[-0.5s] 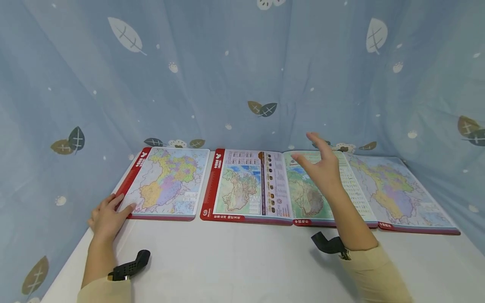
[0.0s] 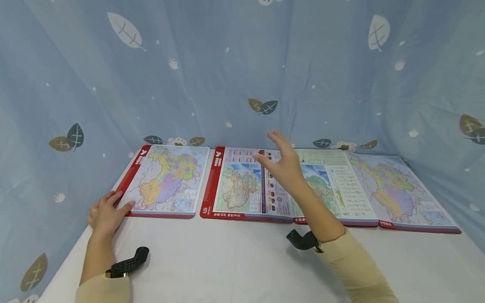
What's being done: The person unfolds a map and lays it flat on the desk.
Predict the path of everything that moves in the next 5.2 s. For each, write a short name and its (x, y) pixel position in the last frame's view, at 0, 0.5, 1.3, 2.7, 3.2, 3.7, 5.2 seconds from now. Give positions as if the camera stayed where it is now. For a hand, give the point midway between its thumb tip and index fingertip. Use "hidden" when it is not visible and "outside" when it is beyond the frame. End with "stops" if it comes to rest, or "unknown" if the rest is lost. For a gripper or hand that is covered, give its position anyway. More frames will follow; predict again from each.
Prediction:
folding map of China with red border: (163, 179) (163, 179) (163, 179) (161, 180) (160, 180) (160, 179) (160, 170)
left hand: (120, 199) (119, 198) (119, 198) (109, 196) (112, 197) (113, 195) (110, 191)
right hand: (260, 145) (222, 159) (190, 187) (185, 192) (182, 193) (186, 189) (178, 193)

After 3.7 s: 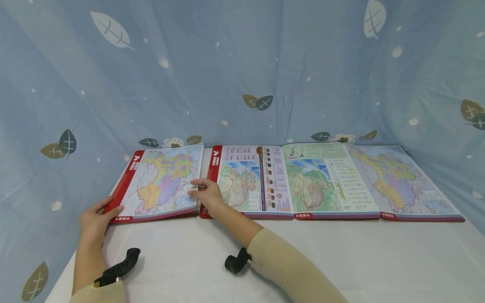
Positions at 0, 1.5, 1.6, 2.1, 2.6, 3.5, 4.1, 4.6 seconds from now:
folding map of China with red border: (157, 182) (156, 172) (156, 171) (165, 166) (184, 161) (212, 161) (234, 164) (244, 172)
left hand: (110, 200) (106, 196) (105, 195) (113, 187) (132, 180) (161, 174) (185, 178) (201, 186)
right hand: (184, 190) (175, 195) (175, 194) (181, 189) (200, 185) (230, 184) (256, 187) (267, 191)

